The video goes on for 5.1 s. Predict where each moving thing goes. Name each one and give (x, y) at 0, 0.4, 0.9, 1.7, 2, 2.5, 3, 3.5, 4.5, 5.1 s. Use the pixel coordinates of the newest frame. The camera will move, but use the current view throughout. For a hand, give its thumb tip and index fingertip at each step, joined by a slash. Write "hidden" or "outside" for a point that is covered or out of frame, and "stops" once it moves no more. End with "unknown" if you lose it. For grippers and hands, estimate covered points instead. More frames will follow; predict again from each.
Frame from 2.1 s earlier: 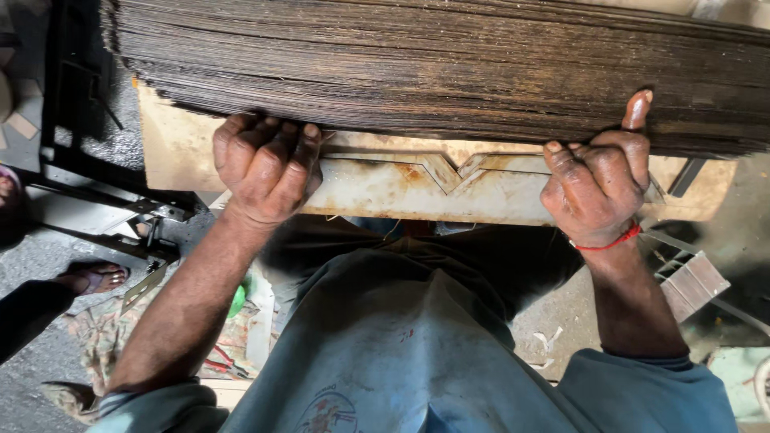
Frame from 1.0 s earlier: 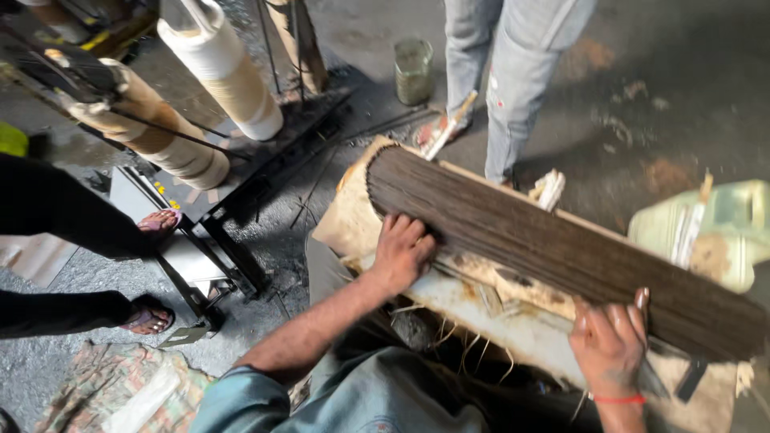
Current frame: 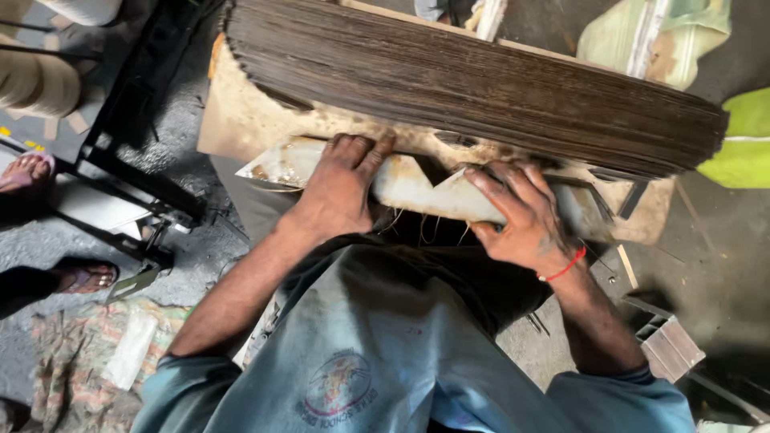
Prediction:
notched metal lamination sheet: (431, 200) (434, 222) (373, 231) (369, 246) (386, 259) (422, 175) (473, 172) (572, 151) (573, 163) (479, 148)
left hand: (381, 211)/(387, 148) (375, 227)/(399, 169) (220, 197)/(180, 163) (232, 193)/(164, 138) (239, 222)/(213, 172) (174, 150)/(160, 138) (238, 156)/(214, 146) (542, 187)/(577, 161) (587, 178)/(619, 167) (403, 156)/(420, 140)
right hand: (482, 221)/(474, 176) (479, 255)/(462, 200) (461, 316)/(447, 254) (432, 323)/(413, 267) (452, 326)/(422, 265) (483, 232)/(499, 179) (590, 233)/(596, 232) (622, 188)/(676, 196) (621, 199)/(650, 198) (640, 208)/(629, 205)

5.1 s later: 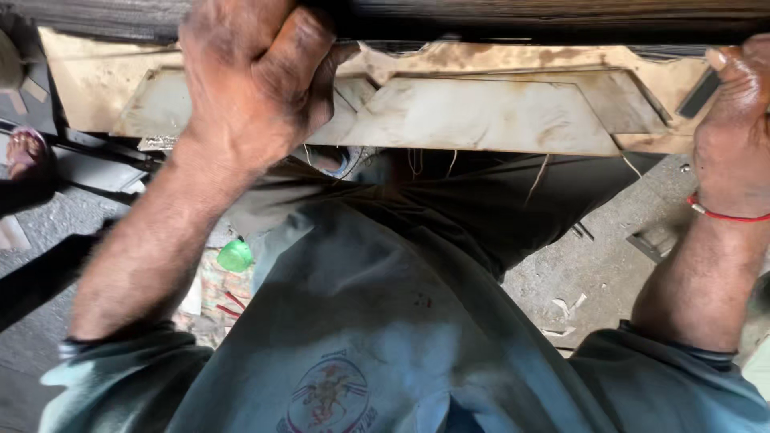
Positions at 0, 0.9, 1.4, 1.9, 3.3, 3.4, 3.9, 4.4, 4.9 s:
notched metal lamination sheet: (355, 132) (355, 132) (355, 132) (355, 132) (355, 132) (360, 125) (338, 73) (170, 31) (85, 17)
left hand: (306, 77)/(312, 47) (302, 78)/(304, 35) (318, 75)/(301, 46) (307, 55)/(309, 42) (311, 78)/(304, 65) (286, 89)/(294, 62) (132, 128)/(111, 106) (140, 88)/(20, 39) (142, 102)/outside
right hand: (732, 75)/(712, 72) (724, 85)/(710, 81) (724, 85)/(712, 78) (716, 77)/(708, 73) (496, 68)/(546, 75) (411, 137)/(430, 108) (489, 97)/(463, 58) (159, 30)/(129, 2) (146, 9)/outside

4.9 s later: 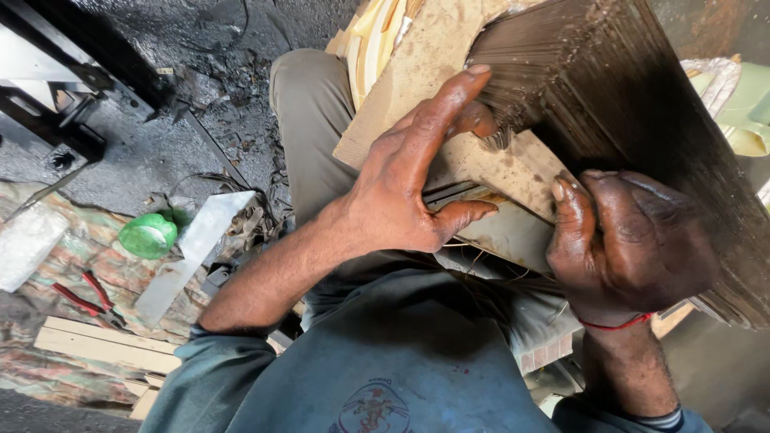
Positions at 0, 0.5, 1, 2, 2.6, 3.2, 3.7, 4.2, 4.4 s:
notched metal lamination sheet: (559, 180) (538, 168) (587, 227) (617, 257) (605, 245) (595, 250) (596, 235) (614, 257) (621, 260)
left hand: (489, 219)/(462, 84) (487, 218)/(465, 86) (520, 152)/(496, 100) (443, 137)/(419, 134) (435, 123)/(418, 116) (425, 121)/(416, 109) (483, 192)/(488, 170) (512, 197)/(538, 208) (550, 229)/(567, 229)
right hand: (576, 188)/(590, 184) (561, 185)/(580, 165) (570, 223)/(621, 213) (634, 287)/(652, 287) (618, 272)/(653, 283) (618, 264)/(631, 286) (618, 263)/(639, 268) (614, 274)/(633, 285) (608, 267)/(636, 279)

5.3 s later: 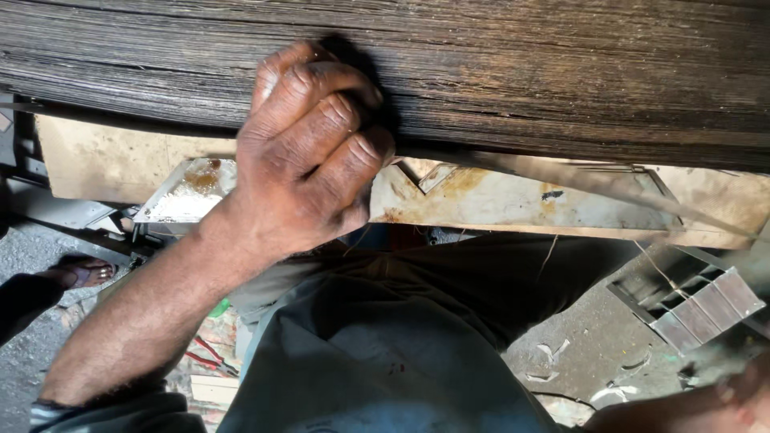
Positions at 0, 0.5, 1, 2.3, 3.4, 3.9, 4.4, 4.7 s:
notched metal lamination sheet: (421, 150) (430, 152) (428, 156) (415, 128) hidden hidden hidden hidden
knife with black taped handle: hidden (542, 193) (545, 193) (492, 209) (497, 202) outside (741, 192) (741, 192)
left hand: (380, 173)/(381, 144) (378, 193)/(377, 147) (379, 186)/(379, 143) (259, 128)/(246, 118) (254, 135)/(251, 142) (274, 164)/(266, 142) (342, 214)/(348, 146) (349, 213)/(351, 152)

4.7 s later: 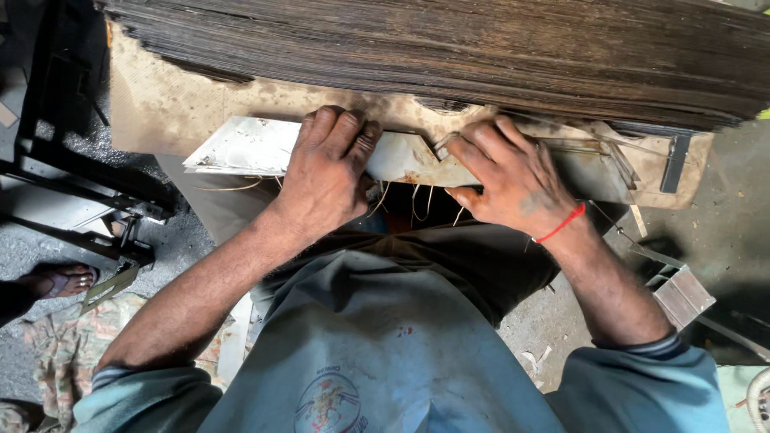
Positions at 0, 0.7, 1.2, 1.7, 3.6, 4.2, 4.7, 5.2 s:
notched metal lamination sheet: (427, 168) (424, 172) (467, 155) (569, 127) (431, 108) (426, 130) (428, 132) (434, 123)
left hand: (367, 184)/(374, 126) (321, 168)/(338, 140) (479, 189)/(536, 158) (628, 138)/(658, 130) (370, 125)/(400, 102) (400, 143)/(405, 102) (387, 106)/(393, 116) (391, 109)/(399, 112)
right hand: (455, 195)/(451, 147) (611, 216)/(610, 208) (611, 195)/(619, 191) (617, 161)/(665, 152) (645, 150)/(634, 144) (640, 170)/(637, 164) (629, 177)/(628, 174) (610, 165)/(635, 164)

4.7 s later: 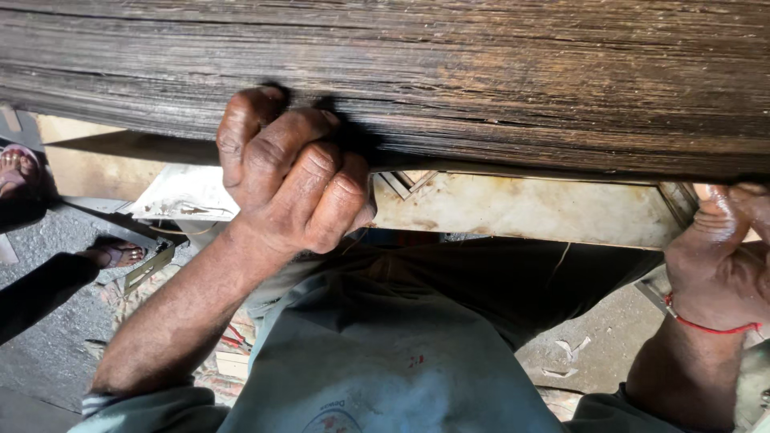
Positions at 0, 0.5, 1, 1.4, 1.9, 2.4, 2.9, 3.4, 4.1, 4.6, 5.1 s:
notched metal lamination sheet: (403, 166) (407, 156) (406, 146) hidden hidden hidden hidden hidden hidden hidden hidden
notched metal lamination sheet: (403, 213) (403, 213) (403, 213) (403, 213) (403, 213) (411, 204) (413, 230) (317, 180) (168, 133) (101, 125) (96, 124)
left hand: (334, 147)/(342, 161) (349, 142)/(354, 151) (343, 157)/(325, 170) (328, 151)/(316, 164) (318, 179)/(317, 166) (362, 221)/(394, 161) (381, 236)/(412, 176) (148, 177)/(142, 167) (147, 174)/(8, 106) (151, 188)/(89, 155) (143, 191)/(112, 176)
right hand: (713, 203)/(713, 198) (682, 191)/(725, 194) (655, 178)/(701, 190) (652, 175)/(693, 182) (581, 206)/(618, 182) (443, 219)/(427, 162) (457, 244)/(440, 198) (467, 181)/(448, 160) (224, 131)/(205, 111) (172, 141)/(143, 157) (159, 134)/(133, 155)

